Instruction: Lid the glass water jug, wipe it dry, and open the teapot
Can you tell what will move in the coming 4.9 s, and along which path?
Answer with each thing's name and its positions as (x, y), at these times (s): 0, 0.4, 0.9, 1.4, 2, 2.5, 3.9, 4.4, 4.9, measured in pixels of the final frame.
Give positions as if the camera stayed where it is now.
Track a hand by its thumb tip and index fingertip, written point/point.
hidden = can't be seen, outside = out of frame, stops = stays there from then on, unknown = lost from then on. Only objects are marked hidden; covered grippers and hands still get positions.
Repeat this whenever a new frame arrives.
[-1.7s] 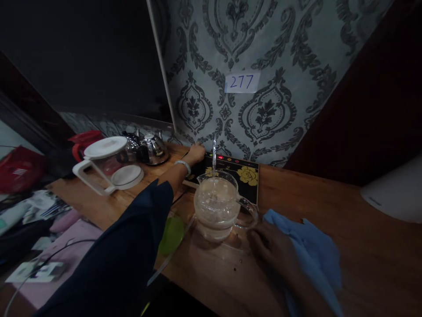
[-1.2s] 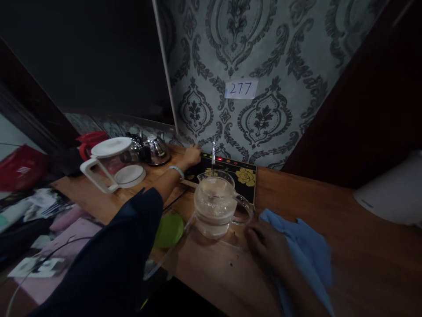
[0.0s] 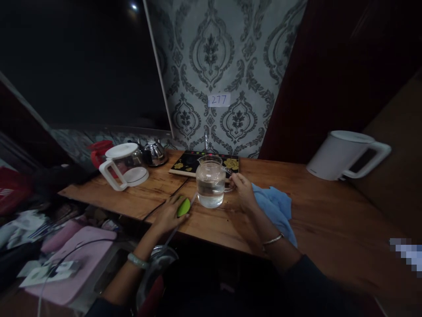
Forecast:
clear glass water jug: (211, 183) (213, 188) (219, 193) (222, 196) stops
round green lid: (183, 207) (180, 204) (178, 192) (187, 204) (191, 197) (219, 160) (227, 163) stops
left hand: (187, 214)/(187, 198) (183, 209)/(182, 193) (176, 189)/(179, 182) (180, 194)/(189, 195) (184, 192)/(192, 185) (228, 165)/(225, 152) (233, 171)/(232, 158) (232, 167)/(234, 161) (221, 161)/(226, 155)
right hand: (232, 173)/(230, 181) (233, 182)/(231, 190) (239, 190)/(239, 200) (252, 199)/(246, 196) (268, 216)/(262, 202) stops

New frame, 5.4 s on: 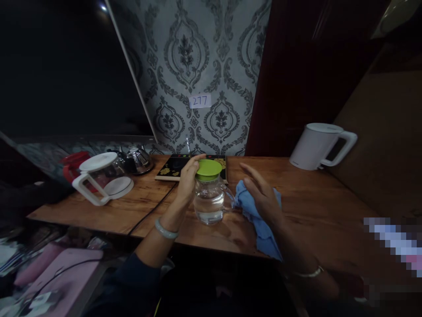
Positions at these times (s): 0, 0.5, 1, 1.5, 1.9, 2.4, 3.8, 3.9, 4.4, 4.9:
blue cloth: (258, 215) (258, 215) (258, 215) (258, 215) (258, 215) (258, 215) (260, 207) (262, 211) (206, 232) (191, 189)
left hand: (199, 162)/(205, 156) (198, 165)/(203, 159) (197, 168)/(201, 161) (197, 170)/(197, 159) (197, 172)/(197, 157) (198, 174)/(197, 157) (224, 229)/(228, 230) (227, 233)/(231, 229) (203, 229)/(189, 210) (198, 191)/(191, 178)
right hand: (244, 178)/(240, 165) (212, 166)/(207, 159) (213, 166)/(204, 161) (214, 167)/(204, 162) (214, 168)/(203, 161) (215, 172)/(204, 163) (255, 206)/(252, 195) (261, 204)/(259, 194) (218, 257)/(212, 229) (228, 196)/(223, 184)

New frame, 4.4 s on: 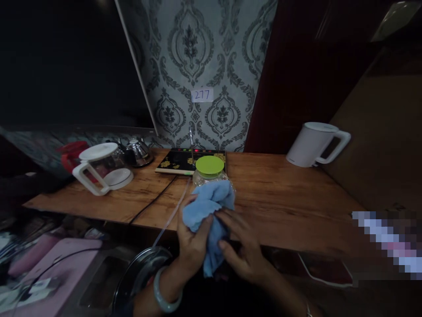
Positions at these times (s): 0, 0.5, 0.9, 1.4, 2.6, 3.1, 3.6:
clear glass water jug: (210, 178) (214, 189) (216, 173) hidden (212, 186) (214, 185) (215, 184)
blue cloth: (210, 216) (195, 175) (203, 186) (200, 168) (197, 198) (201, 200) (204, 203)
left hand: (206, 214)/(192, 197) (201, 180)/(193, 169) (214, 206)/(218, 199) (222, 189)/(225, 170) (187, 187)/(186, 183) (204, 197)/(186, 193) (212, 206)/(194, 199)
right hand: (220, 239)/(215, 213) (229, 186)/(223, 175) (230, 186)/(223, 178) (230, 188)/(225, 176) (229, 188)/(224, 177) (228, 190)/(225, 178) (226, 195)/(226, 178)

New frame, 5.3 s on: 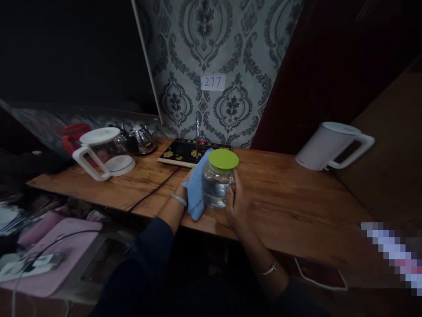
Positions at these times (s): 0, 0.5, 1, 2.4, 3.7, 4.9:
clear glass water jug: (218, 183) (219, 184) (219, 181) hidden (218, 184) (208, 188)
blue cloth: hidden hidden hidden (208, 180) (192, 195) (219, 174)

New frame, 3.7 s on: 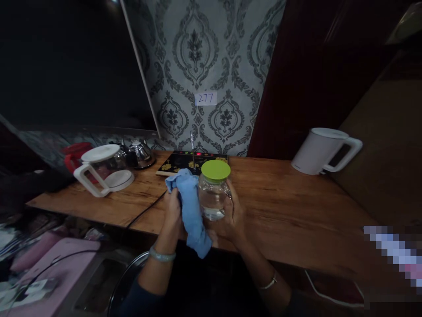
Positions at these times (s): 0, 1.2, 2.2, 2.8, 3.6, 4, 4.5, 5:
clear glass water jug: (214, 195) (204, 200) (217, 195) (216, 194) (206, 193) (211, 192) (215, 191) (216, 191)
blue cloth: (190, 208) (216, 185) (200, 218) (229, 242) (227, 203) (230, 208) (231, 225) (250, 205)
left hand: (179, 180)/(182, 181) (213, 160)/(219, 159) (196, 195)/(195, 190) (233, 248)/(232, 229) (219, 213)/(223, 209) (218, 213)/(220, 204) (227, 212)/(228, 205) (227, 199)/(229, 212)
right hand: (227, 199)/(228, 180) (227, 198)/(229, 179) (228, 199)/(229, 180) (236, 263)/(244, 216) (223, 204)/(224, 183) (224, 219)/(232, 201) (227, 225)/(233, 208) (253, 196)/(266, 182)

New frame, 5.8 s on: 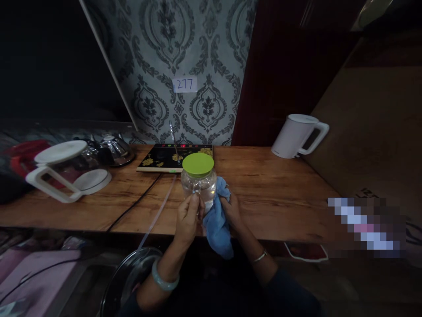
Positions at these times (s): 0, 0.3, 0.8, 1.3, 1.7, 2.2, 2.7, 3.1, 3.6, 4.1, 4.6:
clear glass water jug: (199, 186) (198, 190) (195, 189) (193, 190) (195, 188) (181, 184) (195, 187) stops
blue cloth: (218, 219) (226, 220) (214, 201) (214, 213) (205, 222) (201, 192) (204, 217) (211, 217) (225, 214) (224, 218) (210, 231)
left hand: (197, 195)/(201, 211) (181, 191)/(183, 210) (176, 190)/(177, 209) (176, 191)/(177, 208) (176, 191)/(178, 208) (176, 193)/(183, 203) (175, 193)/(180, 207) (175, 193)/(180, 208) (175, 193)/(179, 206) (174, 193)/(180, 206) (176, 193)/(183, 202)
right hand: (218, 196)/(216, 189) (223, 196)/(220, 188) (213, 166)/(207, 167) (216, 183)/(211, 182) (208, 212)/(215, 197) (198, 210)/(191, 191) (193, 237)/(184, 223) (209, 231)/(197, 224) (221, 189)/(216, 180) (217, 197)/(212, 192) (206, 229)/(202, 217)

